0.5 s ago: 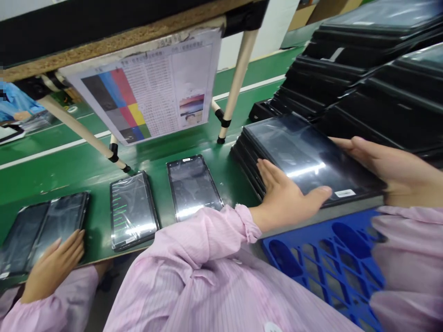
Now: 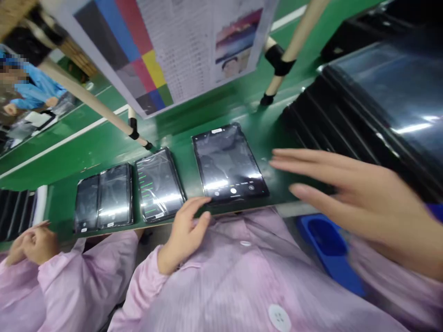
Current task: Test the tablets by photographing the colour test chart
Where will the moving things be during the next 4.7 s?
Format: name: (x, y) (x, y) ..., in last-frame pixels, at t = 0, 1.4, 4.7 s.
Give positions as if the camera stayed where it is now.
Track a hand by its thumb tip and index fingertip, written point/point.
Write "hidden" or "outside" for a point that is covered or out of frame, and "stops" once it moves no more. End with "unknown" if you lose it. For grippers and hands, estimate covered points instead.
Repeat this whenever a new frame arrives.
black tablet with label at bottom: (159, 185) (159, 185) (147, 154)
left hand: (210, 212)/(215, 200) (148, 216)/(142, 202) (130, 225)/(123, 199)

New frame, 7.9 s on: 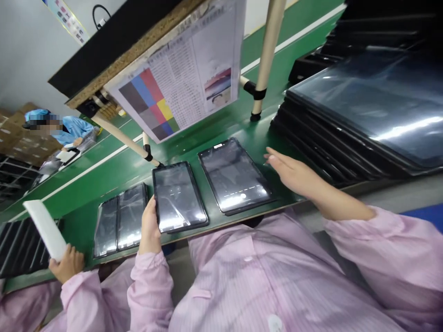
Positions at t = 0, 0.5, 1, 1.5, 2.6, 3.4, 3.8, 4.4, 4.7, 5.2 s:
black tablet with label at bottom: (177, 196) (169, 206) stops
black tablet with label at top: (235, 175) (236, 179) (233, 180) (196, 155) (190, 154) (186, 151) (186, 150) (205, 178) (224, 175) (236, 179)
left hand: (61, 254)/(86, 227) (233, 199)/(216, 185) unknown
right hand: (268, 157)/(265, 150) (253, 164)/(253, 160) (249, 158)/(244, 158) (261, 146)/(218, 155) (245, 151)/(206, 152) (242, 153)/(210, 146) (244, 152)/(210, 147) (267, 169)/(231, 115) (265, 141)/(241, 109) (242, 145)/(240, 137)

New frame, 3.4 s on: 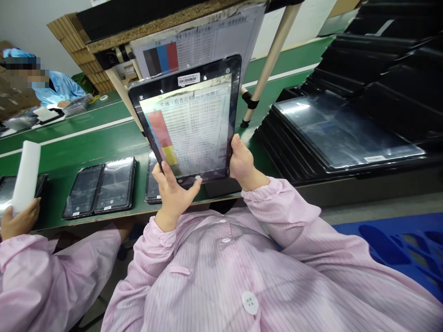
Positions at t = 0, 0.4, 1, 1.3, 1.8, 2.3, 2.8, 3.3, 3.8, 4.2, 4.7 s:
black tablet with label at top: (189, 123) (189, 122) (201, 146) (214, 152) (219, 167) (218, 167) (218, 167) (218, 167) (221, 167) (189, 166) (166, 174)
left hand: (199, 179)/(160, 161) (202, 183)/(151, 163) (168, 166)/(164, 154) (186, 167)/(180, 157) (196, 169)/(192, 167) (157, 175)/(158, 168) (164, 177)/(162, 172) (172, 176)/(173, 170) (207, 180)/(197, 169) (172, 177)/(164, 164) (145, 175)/(147, 173)
right hand: (235, 130)/(209, 127) (236, 129)/(208, 128) (254, 127)/(237, 92) (255, 120)/(243, 97) (232, 138)/(230, 134) (218, 161)/(211, 157) (236, 157)/(229, 162) (247, 154)/(236, 155) (236, 153)/(235, 147) (205, 161)/(206, 149) (178, 169)/(184, 160)

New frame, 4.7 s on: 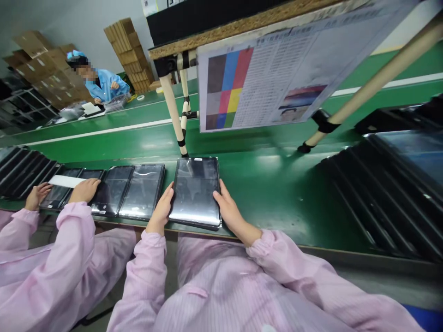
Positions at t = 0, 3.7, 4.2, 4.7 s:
black tablet with label at top: (196, 191) hidden outside outside
black tablet with label at bottom: (143, 191) (204, 194) (277, 198) (279, 197)
black tablet with label at bottom: (112, 190) (164, 196) (215, 196) (215, 199)
left hand: (175, 188)/(175, 185) (95, 180)/(106, 180) (148, 190)/(146, 181) (191, 187)/(188, 182)
right hand: (213, 191)/(219, 178) (222, 184)/(216, 190) (294, 184)/(287, 183) (308, 194)/(309, 170)

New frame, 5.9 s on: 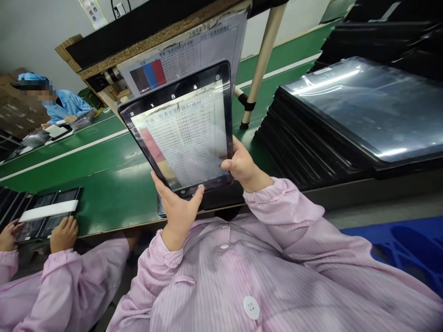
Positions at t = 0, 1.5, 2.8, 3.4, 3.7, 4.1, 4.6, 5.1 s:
black tablet with label at bottom: (183, 134) (208, 166) (216, 195) stops
black tablet with label at bottom: (161, 207) hidden (174, 186) (161, 164) (170, 145) (181, 146) (193, 160) (186, 155)
left hand: (200, 186)/(151, 171) (191, 176)/(190, 169) (154, 198)/(149, 190) (140, 192)/(137, 179) (148, 184)/(143, 168) (188, 188)/(150, 170) (173, 188)/(154, 172) (171, 188)/(154, 172)
right hand: (221, 165)/(210, 139) (224, 160)/(224, 113) (232, 151)/(238, 142) (195, 178)/(191, 154) (214, 151)/(198, 149) (223, 152)/(204, 158) (219, 146)/(226, 100) (194, 175)/(226, 111)

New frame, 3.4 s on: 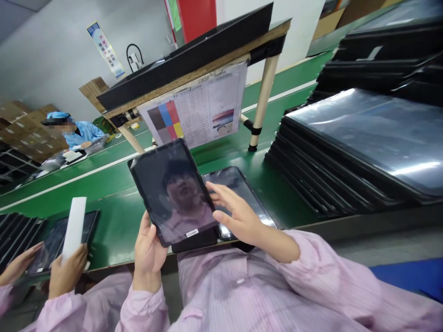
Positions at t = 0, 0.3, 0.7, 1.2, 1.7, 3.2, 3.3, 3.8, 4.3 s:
black tablet with label at bottom: (173, 192) (184, 174) (194, 175) (208, 191) (200, 184) (195, 178) (195, 176) (195, 173) (197, 172)
left hand: (154, 223)/(150, 208) (163, 215)/(157, 198) (204, 220)/(164, 199) (188, 220)/(167, 200) (186, 219)/(168, 201) (182, 222)/(163, 204) (189, 222)/(162, 202) (213, 219)/(164, 200) (213, 218)/(164, 202)
right hand: (212, 210)/(205, 183) (230, 183)/(212, 178) (240, 183)/(218, 186) (238, 181)/(239, 137) (211, 207)/(238, 144) (244, 178)/(228, 155) (243, 170)/(222, 156) (240, 169)/(216, 163) (242, 167)/(216, 160)

